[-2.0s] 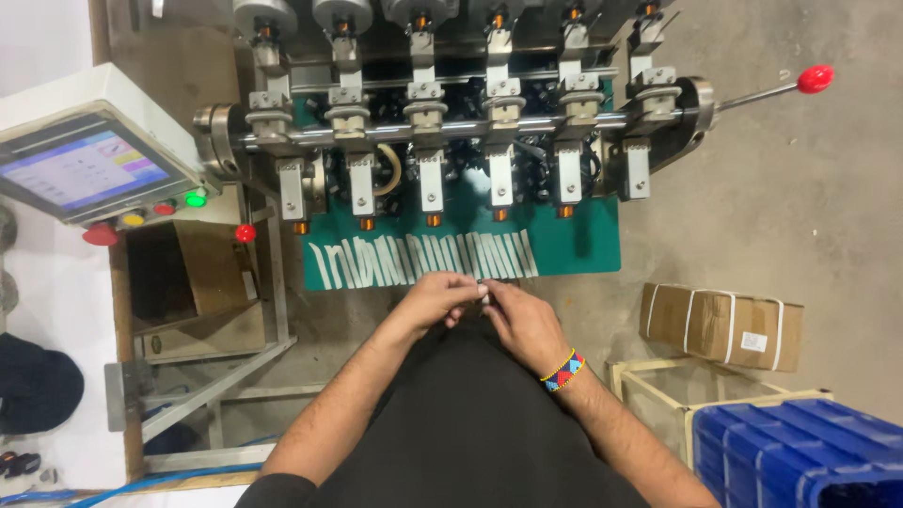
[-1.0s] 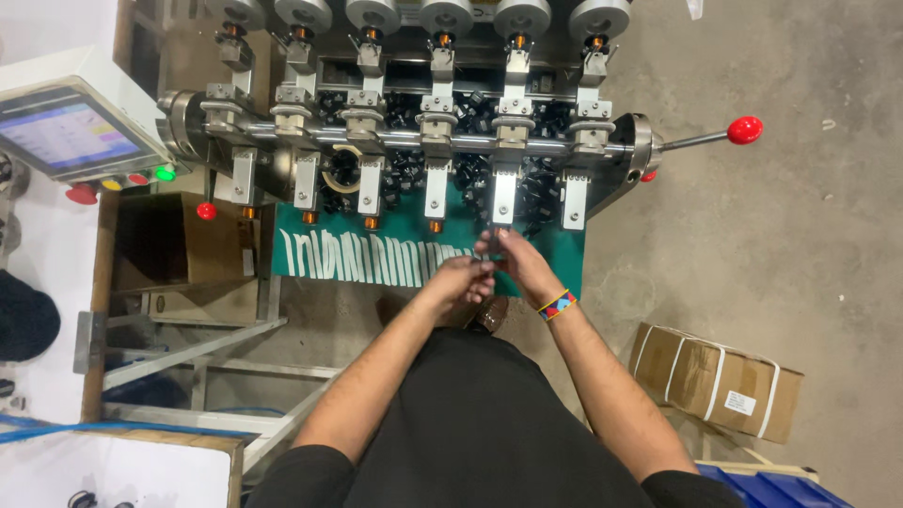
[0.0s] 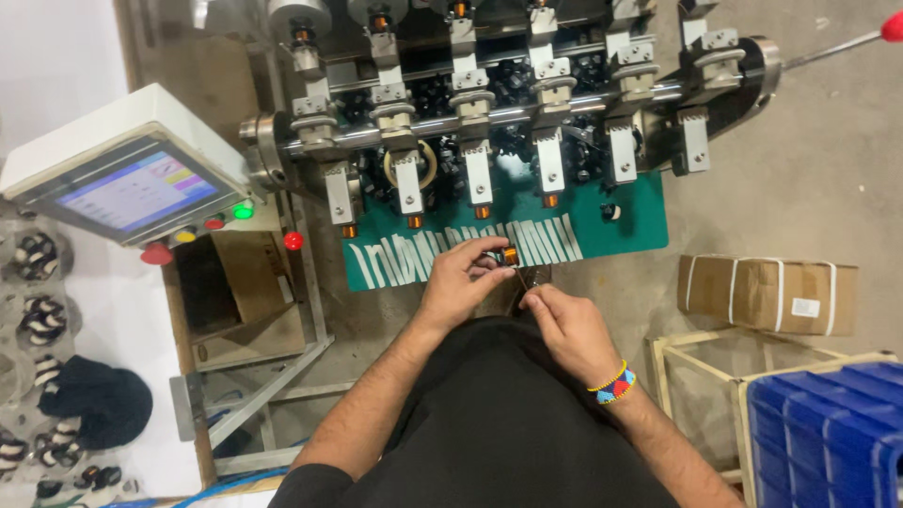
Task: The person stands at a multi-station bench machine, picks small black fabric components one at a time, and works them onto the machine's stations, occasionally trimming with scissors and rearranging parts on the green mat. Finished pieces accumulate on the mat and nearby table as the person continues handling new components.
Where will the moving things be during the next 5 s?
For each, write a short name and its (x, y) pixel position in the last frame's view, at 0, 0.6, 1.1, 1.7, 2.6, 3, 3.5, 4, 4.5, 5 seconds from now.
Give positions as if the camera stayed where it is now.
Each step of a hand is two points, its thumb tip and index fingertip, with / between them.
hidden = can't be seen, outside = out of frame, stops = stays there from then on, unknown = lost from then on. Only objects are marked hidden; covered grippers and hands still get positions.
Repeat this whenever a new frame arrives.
small black bobbin with copper coil: (506, 255) (551, 239) (533, 257) (520, 263) (499, 274) (533, 262) (627, 222) (626, 206) stops
small black bobbin with copper coil: (550, 200) (550, 200) (550, 200) (550, 200) (550, 200) (550, 200) (550, 200) (534, 207) (524, 280) (527, 269)
white tape strip: (573, 237) (573, 237) (572, 227) (545, 249) (511, 267) hidden hidden hidden hidden hidden
left hand: (509, 275)/(508, 244) (537, 251)/(533, 229) (523, 270)/(510, 250) (535, 261)/(539, 231) (496, 292)/(505, 242) (536, 272)/(531, 256) (534, 222)/(505, 221) (539, 246)/(529, 231) (514, 303)/(528, 263) (523, 291)/(524, 258)
right hand: (534, 299)/(529, 303) (537, 282)/(535, 287) (553, 205)/(550, 200) (549, 259)/(549, 227) (517, 273)/(515, 255) (551, 271)/(541, 253) (620, 218)/(622, 209) (529, 187)/(514, 207) (527, 254)/(538, 290) (555, 246)/(490, 260)

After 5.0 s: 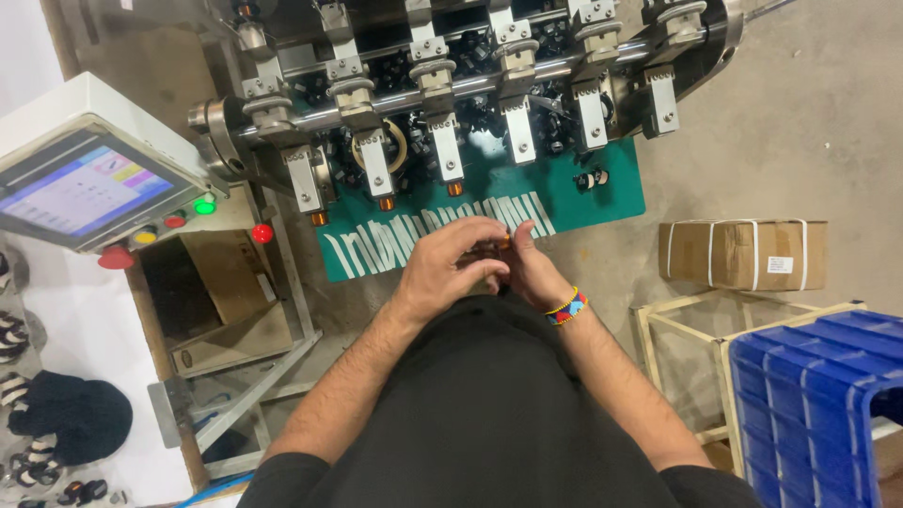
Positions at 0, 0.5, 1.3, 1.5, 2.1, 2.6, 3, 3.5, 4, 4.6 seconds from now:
small black bobbin with copper coil: (501, 243) (501, 217) (555, 205) (521, 205) (453, 237) (470, 235) (483, 233) (554, 228) (582, 228) (572, 234)
white tape strip: (543, 213) (543, 213) (543, 213) (543, 213) (528, 214) (503, 277) (500, 247) (551, 221) (576, 226) hidden
left hand: (500, 267)/(498, 233) (483, 217)/(485, 204) (539, 224)/(523, 206) (513, 223)/(494, 205) (463, 252)/(448, 224) (487, 264)/(496, 233) (488, 250)/(489, 229) (541, 246)/(539, 224) (569, 253)/(564, 212) (551, 236)/(549, 230)
right hand: (530, 220)/(466, 240) (525, 241)/(510, 259) (557, 261)/(550, 264) (575, 271)/(573, 259) (519, 202)/(521, 200) (498, 250)/(500, 224) (514, 264)/(514, 263) (556, 221)/(544, 210) (571, 226)/(572, 223) (569, 242)/(562, 223)

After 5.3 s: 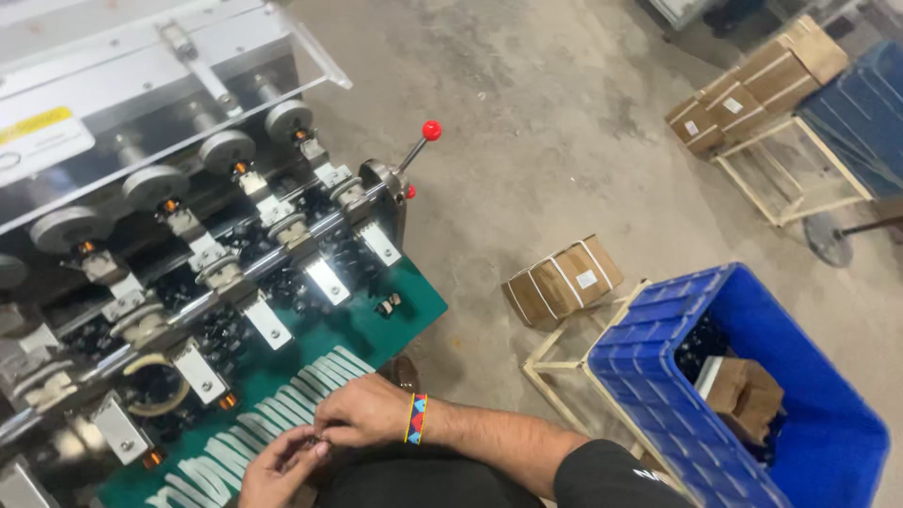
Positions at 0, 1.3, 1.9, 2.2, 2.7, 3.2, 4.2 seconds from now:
small black bobbin with copper coil: hidden (322, 398) (353, 367) (371, 335) (354, 311) stops
small black bobbin with copper coil: (227, 401) (227, 401) (227, 401) (227, 401) (227, 401) (247, 453) (315, 362)
left hand: (322, 445)/(321, 423) (306, 393)/(314, 389) (336, 371)/(341, 369) (218, 387)/(200, 396) (197, 436)/(204, 435) (243, 471)/(235, 444) (323, 372)/(312, 348)
right hand: (326, 437)/(323, 430) (344, 402)/(318, 391) (366, 371)/(341, 356) (373, 341)/(359, 326) (299, 394)/(284, 372) (278, 418)/(291, 448) (337, 383)/(342, 385)

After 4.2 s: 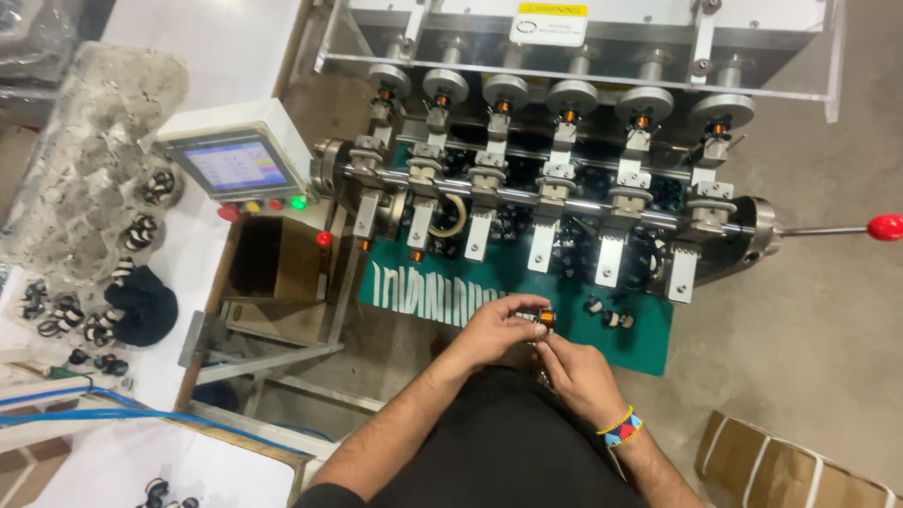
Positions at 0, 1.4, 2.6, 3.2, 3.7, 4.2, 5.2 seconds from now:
small black bobbin with copper coil: (545, 317) (463, 329) (522, 324) (549, 357) (550, 356) (567, 343) (580, 315)
small black bobbin with copper coil: (416, 255) (416, 255) (416, 255) (416, 255) (416, 255) (416, 255) (414, 306)
white tape strip: hidden (473, 357) (524, 333) (559, 352) hidden hidden hidden
left hand: (538, 328)/(547, 304) (456, 339)/(468, 315) (517, 341)/(518, 283) (545, 374)/(557, 326) (547, 367)/(546, 342) (509, 294)/(492, 283) (407, 311)/(413, 286)
right hand: (541, 346)/(540, 349) (476, 346)/(495, 320) (550, 326)/(556, 308) (560, 358)/(554, 342) (567, 355)/(564, 345) (567, 349)/(569, 336) (443, 299)/(429, 326)

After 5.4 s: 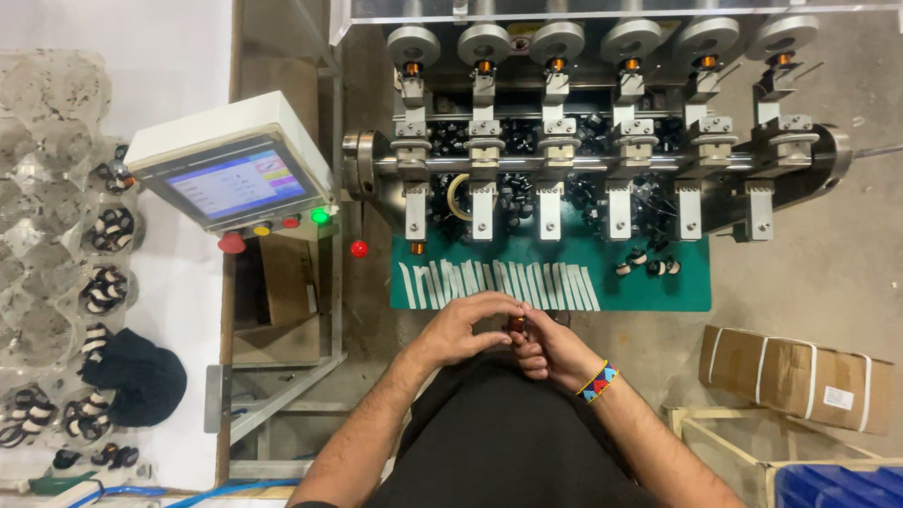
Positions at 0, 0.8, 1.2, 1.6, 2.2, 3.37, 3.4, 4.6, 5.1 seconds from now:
small black bobbin with copper coil: (518, 323) (633, 283) (580, 277) (558, 300) hidden (554, 296) (556, 296) (626, 307) (618, 310)
white tape strip: (590, 288) (590, 288) (590, 288) (592, 284) (563, 329) (563, 312) (566, 311) hidden hidden
left hand: (509, 342)/(523, 310) (609, 296)/(604, 269) (571, 290)/(558, 268) (554, 316)/(542, 292) (551, 323)/(560, 295) (552, 309)/(555, 281) (555, 308)/(555, 281) (632, 319)/(631, 280) (608, 294)/(608, 311)
right hand: (526, 303)/(526, 339) (636, 298)/(639, 302) (590, 311)/(577, 309) (580, 270)/(582, 267) (565, 327)/(567, 306) (575, 323)/(576, 325) (581, 320)/(582, 320) (631, 292)/(632, 287) (628, 321)/(619, 299)

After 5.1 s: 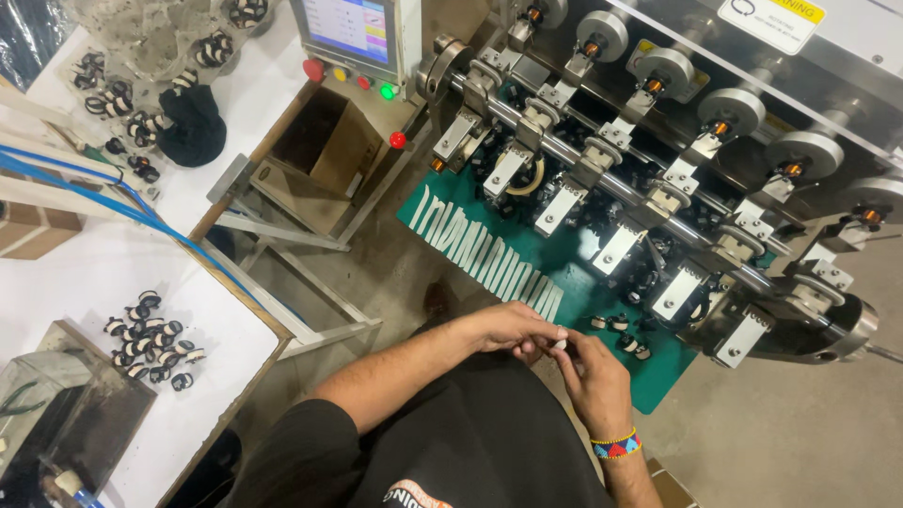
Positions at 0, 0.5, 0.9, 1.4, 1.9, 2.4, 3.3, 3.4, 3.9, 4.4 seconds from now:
small black bobbin with copper coil: (557, 343) (602, 320) (601, 312) stops
small black bobbin with copper coil: (436, 164) (436, 164) (436, 164) (434, 240) (523, 267) (569, 301) (578, 315) (559, 299) (495, 273) (491, 281)
white tape strip: (553, 305) (553, 305) (553, 305) (553, 305) (553, 305) (553, 305) (553, 305) (553, 305) (550, 301) (496, 320)
left hand: (564, 329)/(554, 345) (466, 144)/(460, 125) (430, 170)/(438, 174) (423, 260)/(444, 236) (515, 281)/(528, 256) (556, 312)/(571, 288) (559, 321)/(567, 300) (544, 305)/(553, 284) (490, 289)/(499, 266) (489, 300)/(513, 284)
right hand: (556, 353)/(564, 333) (596, 316)/(612, 320) (457, 198)/(458, 191) (473, 248)/(451, 275) (516, 326)/(506, 328) (570, 353)/(559, 349) (530, 354)/(522, 347) (534, 336)/(533, 322) (538, 302)/(541, 301) (508, 298)/(527, 283)

